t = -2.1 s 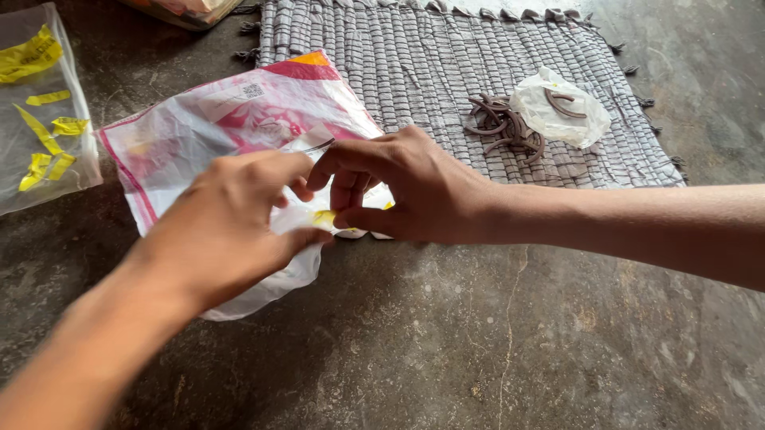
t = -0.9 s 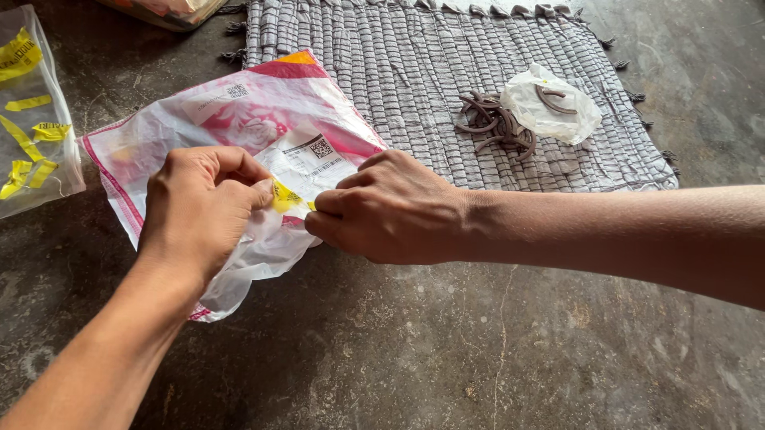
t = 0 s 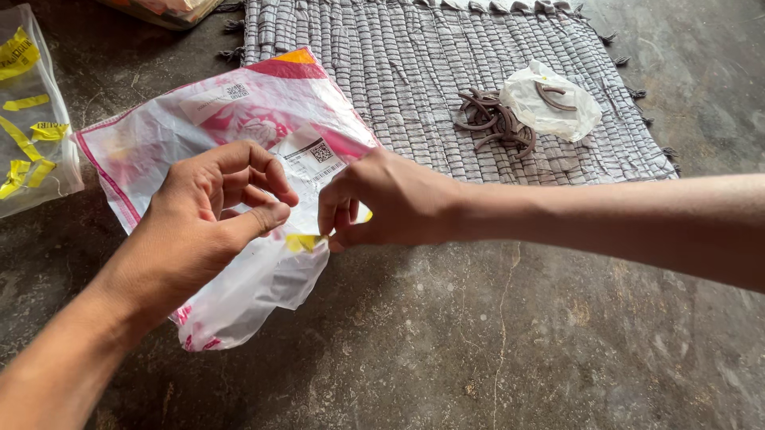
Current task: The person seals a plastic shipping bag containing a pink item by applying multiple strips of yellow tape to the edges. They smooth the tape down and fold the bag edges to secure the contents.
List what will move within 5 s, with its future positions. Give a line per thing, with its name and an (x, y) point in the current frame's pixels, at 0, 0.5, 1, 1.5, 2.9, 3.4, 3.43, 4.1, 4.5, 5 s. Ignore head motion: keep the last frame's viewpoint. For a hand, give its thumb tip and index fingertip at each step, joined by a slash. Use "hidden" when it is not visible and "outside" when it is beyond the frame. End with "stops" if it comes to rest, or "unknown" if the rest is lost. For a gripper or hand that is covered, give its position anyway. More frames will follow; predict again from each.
pink and white plastic shipping bag: (233, 167) (237, 184) (235, 187) (234, 186) (230, 187) (233, 185) (235, 185) (235, 179) (233, 177) (235, 170)
strip of yellow tape: (306, 242) (325, 258) (340, 268) (335, 267) (348, 248) (347, 237) (345, 236) (325, 224) (363, 209) (296, 215)
left hand: (289, 213)/(286, 205) (326, 280)/(314, 254) (318, 283)/(308, 230) (319, 274)/(294, 213) (305, 244)/(286, 218) (298, 232)/(301, 229) (297, 227)/(303, 227) (298, 220)/(288, 209) (319, 208)/(311, 206) (298, 183)/(293, 184)
right hand: (333, 243)/(330, 231) (340, 244)/(346, 232) (358, 270)/(355, 248) (342, 270)/(315, 269) (335, 247)/(325, 207) (339, 226)/(328, 198) (335, 225)/(328, 197) (340, 230)/(333, 214) (335, 223)/(347, 210) (319, 215)/(325, 198)

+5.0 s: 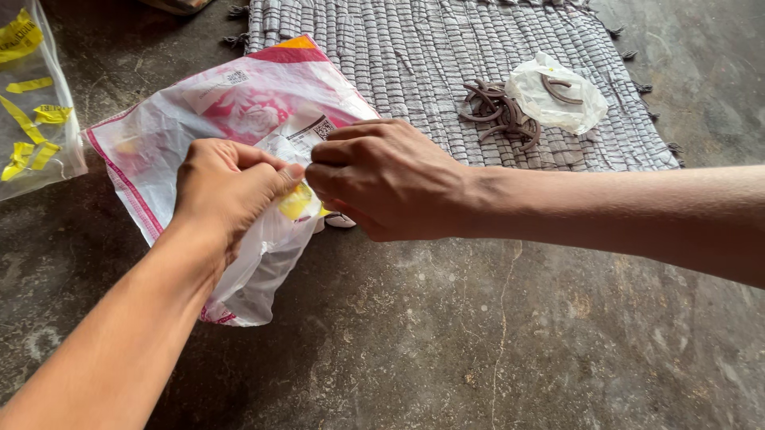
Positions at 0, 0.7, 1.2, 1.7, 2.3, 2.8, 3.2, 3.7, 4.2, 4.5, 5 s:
pink and white plastic shipping bag: (239, 155) (238, 153) (232, 156) (235, 154) (244, 164) (255, 168) stops
strip of yellow tape: (299, 202) (302, 200) (297, 198) (309, 208) (352, 193) (358, 190) (356, 198) (353, 207) (359, 211) (354, 201) (354, 207)
left hand: (302, 170)/(296, 171) (291, 174)/(289, 181) (287, 166)/(298, 177) (306, 187)/(303, 201) (343, 179)/(344, 182) (352, 173)/(351, 183) (338, 188)/(347, 190) (338, 193)/(340, 198) (363, 191)/(345, 204) (348, 182)/(354, 198) (358, 184)/(355, 203)
right hand: (322, 202)/(328, 185) (346, 196)/(357, 191) (316, 181)/(307, 177) (316, 194)/(317, 188) (359, 214)/(381, 227) (385, 203)/(391, 206) (377, 214)/(388, 215) (356, 221)/(348, 194) (363, 216)/(358, 197) (360, 204)/(362, 183) (364, 211)/(368, 188)

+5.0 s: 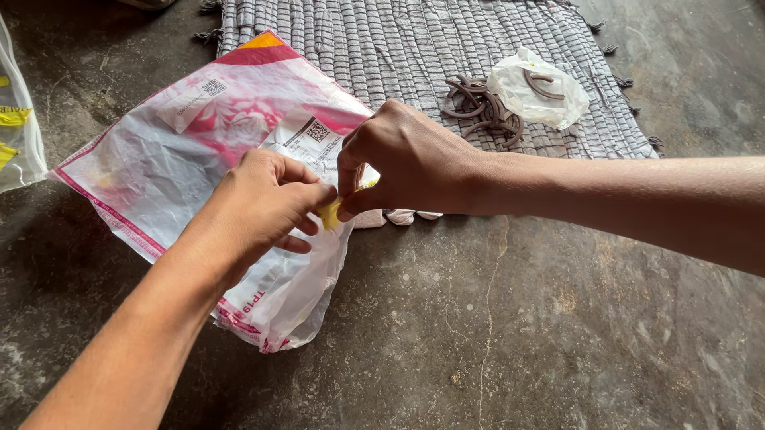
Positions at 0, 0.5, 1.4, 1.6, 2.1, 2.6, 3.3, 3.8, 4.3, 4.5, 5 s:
pink and white plastic shipping bag: (225, 173) (223, 169) (267, 147) (272, 151) (283, 152) (272, 164) (259, 155) (259, 158) (249, 154) (245, 152) (243, 150)
strip of yellow tape: (332, 211) (329, 193) (379, 138) (371, 152) (387, 161) (396, 182) (394, 198) (382, 194) (379, 187) (369, 183) (351, 181)
left hand: (336, 187)/(334, 207) (320, 175)/(308, 191) (343, 136)/(342, 141) (352, 136)/(350, 142) (357, 154)/(355, 158) (366, 243)/(344, 166) (391, 238)/(360, 210) (395, 204)/(361, 212) (371, 197)/(360, 186) (352, 196)/(351, 188) (326, 197)/(340, 190)
right hand: (343, 216)/(347, 191) (322, 189)/(324, 173) (417, 131)/(430, 135) (382, 169)/(398, 151) (399, 174)/(403, 170) (395, 193)/(383, 175) (381, 197)/(372, 194) (384, 184)/(380, 172) (372, 173)/(369, 138) (358, 167)/(363, 136) (339, 163)/(349, 130)

